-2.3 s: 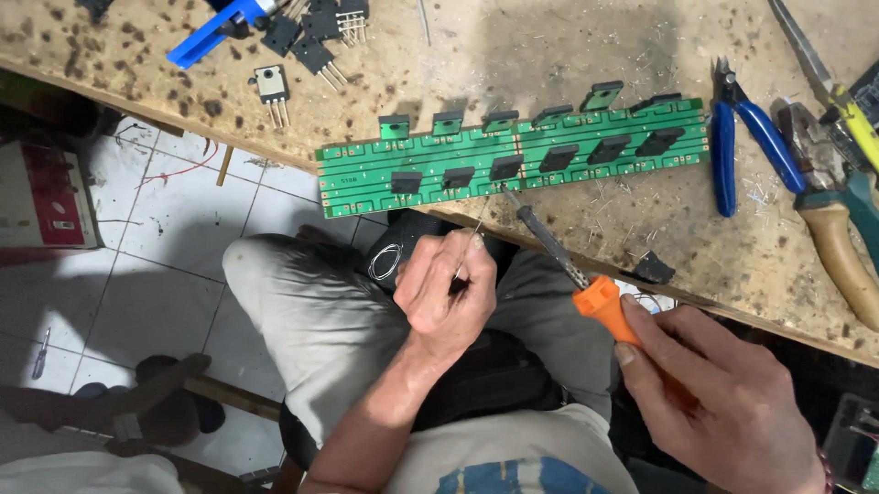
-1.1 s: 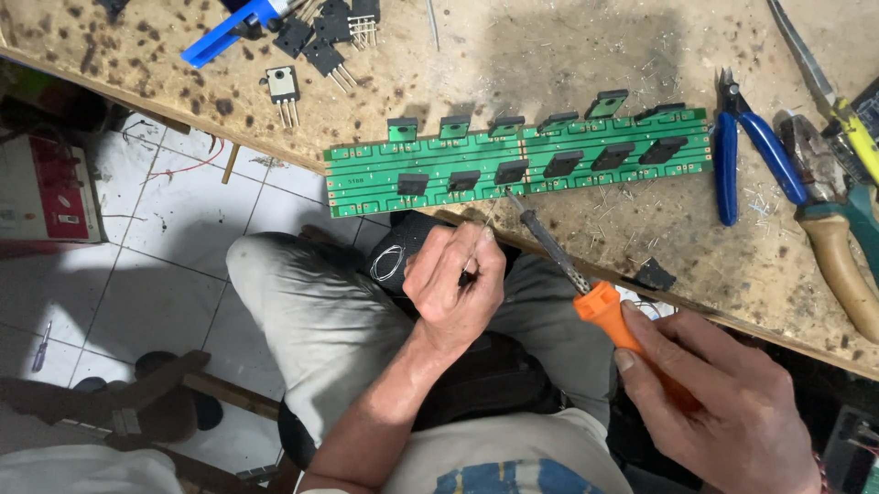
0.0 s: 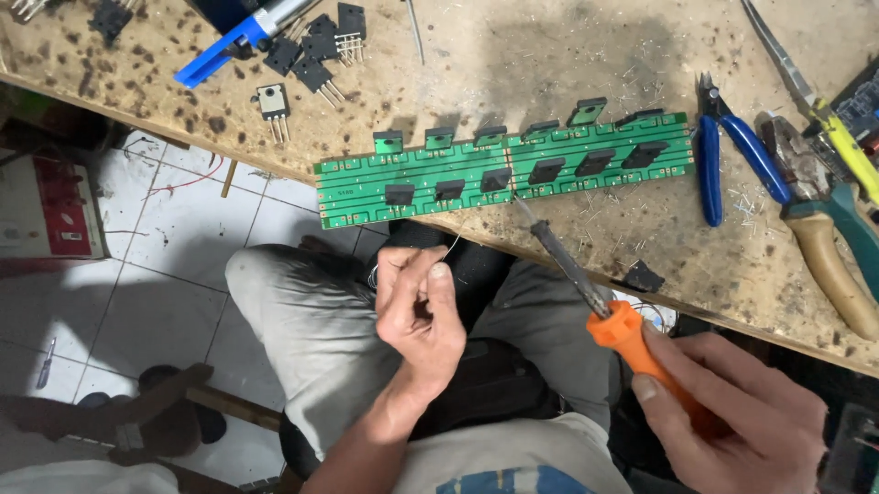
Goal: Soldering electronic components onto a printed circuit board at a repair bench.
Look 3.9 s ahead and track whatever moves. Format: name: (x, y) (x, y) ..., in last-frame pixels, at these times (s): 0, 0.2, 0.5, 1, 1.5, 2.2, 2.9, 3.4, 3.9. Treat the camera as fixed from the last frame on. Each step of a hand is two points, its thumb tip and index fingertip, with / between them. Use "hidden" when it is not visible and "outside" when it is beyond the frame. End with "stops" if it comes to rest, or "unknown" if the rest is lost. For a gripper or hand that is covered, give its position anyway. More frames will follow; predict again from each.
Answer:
orange-handled soldering iron: (615, 325) (627, 288) (627, 282) (667, 258) (728, 221) (727, 217) (721, 215) stops
thin solder wire: (452, 246) (496, 287) (560, 346) (598, 309) (627, 280) (628, 277) stops
left hand: (437, 268)/(444, 251) (497, 311)/(501, 309) (548, 352)/(547, 341) (508, 297)/(480, 245) (451, 190)/(447, 137) (443, 192)/(426, 135) (449, 190)/(425, 131) stops
right hand: (641, 387)/(653, 335) (635, 348)/(637, 310) (583, 334)/(608, 306) (610, 309)/(638, 283) (665, 264)/(700, 244) (658, 261)/(694, 240) stops

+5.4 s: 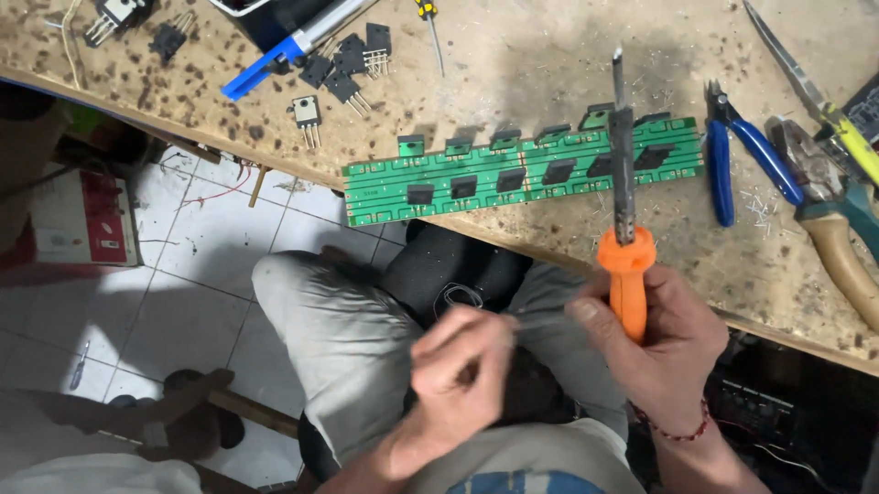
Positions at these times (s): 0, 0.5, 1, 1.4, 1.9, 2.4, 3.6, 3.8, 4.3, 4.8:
orange-handled soldering iron: (626, 251) (571, 319) (558, 303) (555, 300) (553, 299) (555, 300) (545, 309) stops
thin solder wire: (538, 322) (423, 243) (423, 239) (424, 240) (425, 241) (424, 239) (427, 232) (429, 229) (432, 225) (434, 223)
left hand: (503, 326)/(512, 323) (402, 262)/(407, 257) (406, 256)/(409, 253) (407, 257)/(410, 253) (405, 258)/(409, 254) (405, 257)/(409, 252) (411, 241)/(419, 239) (409, 238)/(421, 237) (416, 233)/(426, 230) (418, 230)/(429, 225)
right hand: (583, 306)/(604, 272) (599, 365)/(604, 325) (585, 344)/(586, 311) (583, 340)/(580, 307) (580, 345)/(579, 307) (583, 347)/(582, 307) (570, 363)/(572, 320) (572, 369)/(575, 322) stops

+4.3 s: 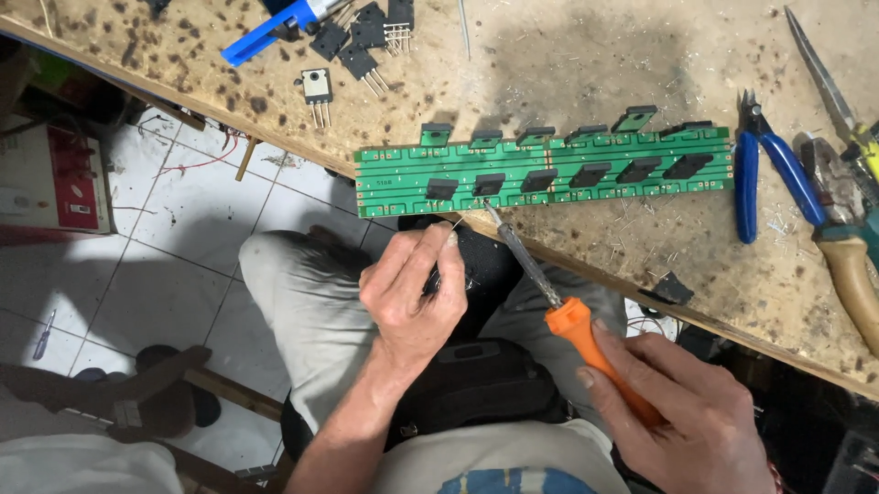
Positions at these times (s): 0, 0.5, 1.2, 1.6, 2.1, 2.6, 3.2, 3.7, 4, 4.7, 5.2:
orange-handled soldering iron: (569, 317) (568, 319) (568, 318) (596, 334) (574, 322) (571, 317) (570, 317) (652, 306) (612, 312) (762, 276) (756, 275)
thin solder wire: (457, 224) (460, 222) (464, 221) (455, 227) (463, 222) (464, 220) (465, 219) (528, 302) (568, 355) (657, 313) (657, 316)
left hand: (438, 231)/(451, 228) (441, 227)/(455, 223) (448, 227)/(458, 222) (440, 240)/(445, 237) (448, 230)/(456, 224) (448, 228)/(458, 219) (451, 227)/(459, 220) (515, 310)/(516, 330) (563, 353)/(566, 354) (334, 217)/(333, 192) (349, 198)/(347, 180)
right hand: (593, 379)/(600, 335) (592, 381)/(602, 337) (591, 379)/(602, 335) (620, 386)/(633, 350) (601, 378)/(609, 334) (594, 373)/(603, 328) (594, 375)/(603, 328) (642, 358)/(656, 318) (579, 351)/(593, 336) (685, 308)/(704, 290) (688, 312)/(708, 292)

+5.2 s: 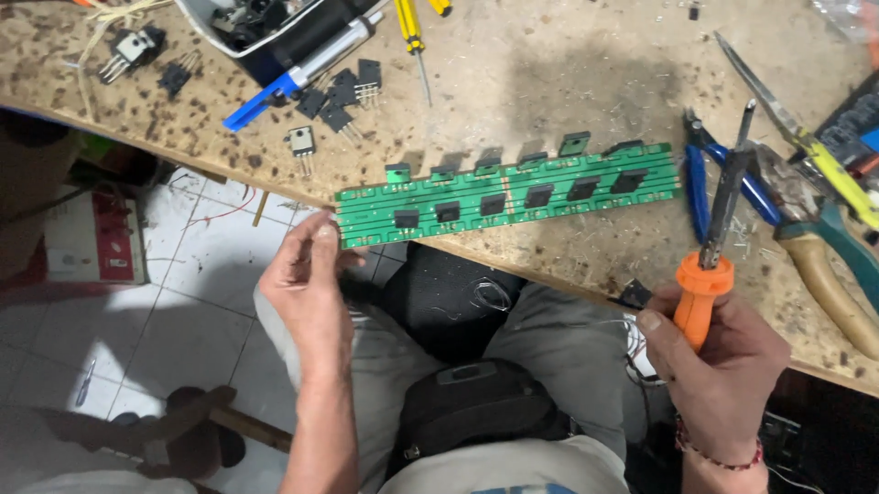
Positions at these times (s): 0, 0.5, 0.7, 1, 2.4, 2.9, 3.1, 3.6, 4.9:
orange-handled soldering iron: (706, 273) (685, 256) (685, 253) (681, 252) (672, 252) stops
thin solder wire: (621, 320) (603, 305) (601, 303) (600, 302) stops
left hand: (329, 229)/(328, 214) (405, 235)/(397, 200) (409, 222)/(403, 197) (401, 221)/(394, 202) stops
right hand: (649, 313)/(665, 293) (632, 296)/(645, 277) (631, 294)/(644, 275) (625, 295)/(640, 275) stops

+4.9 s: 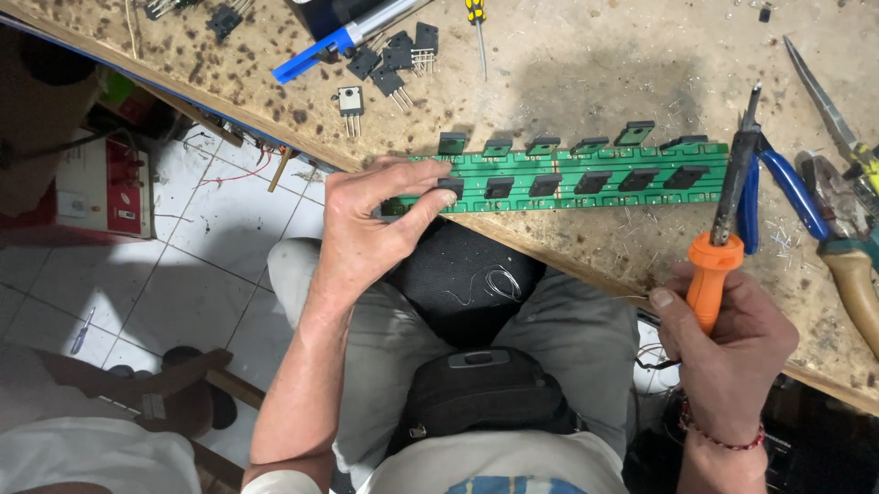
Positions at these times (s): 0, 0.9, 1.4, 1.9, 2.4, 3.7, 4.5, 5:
left hand: (452, 191)/(448, 169) (452, 188)/(446, 166) (455, 189)/(449, 165) (457, 192)/(448, 167) (453, 188)/(447, 166) (449, 185)/(436, 147) stops

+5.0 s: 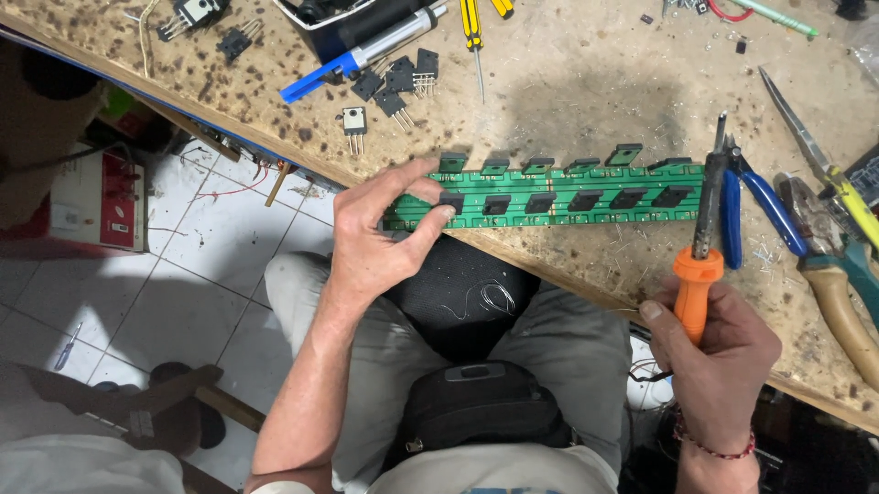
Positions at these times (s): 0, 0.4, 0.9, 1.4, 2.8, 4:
orange-handled soldering iron: (698, 265) (698, 265) (699, 266) (697, 266) (697, 264) (595, 288)
thin solder wire: (625, 309) (625, 309) (625, 310) (625, 310) (625, 309) (455, 327)
left hand: (449, 200)/(437, 166) (447, 201)/(438, 164) (449, 200)/(438, 164) (446, 201)/(437, 165) (445, 205)/(451, 184) (444, 335)/(449, 346)
right hand: (649, 306)/(666, 285) (649, 305)/(666, 286) (649, 305)/(666, 282) (650, 306)/(667, 285) (649, 306)/(665, 283) (578, 331)/(578, 320)

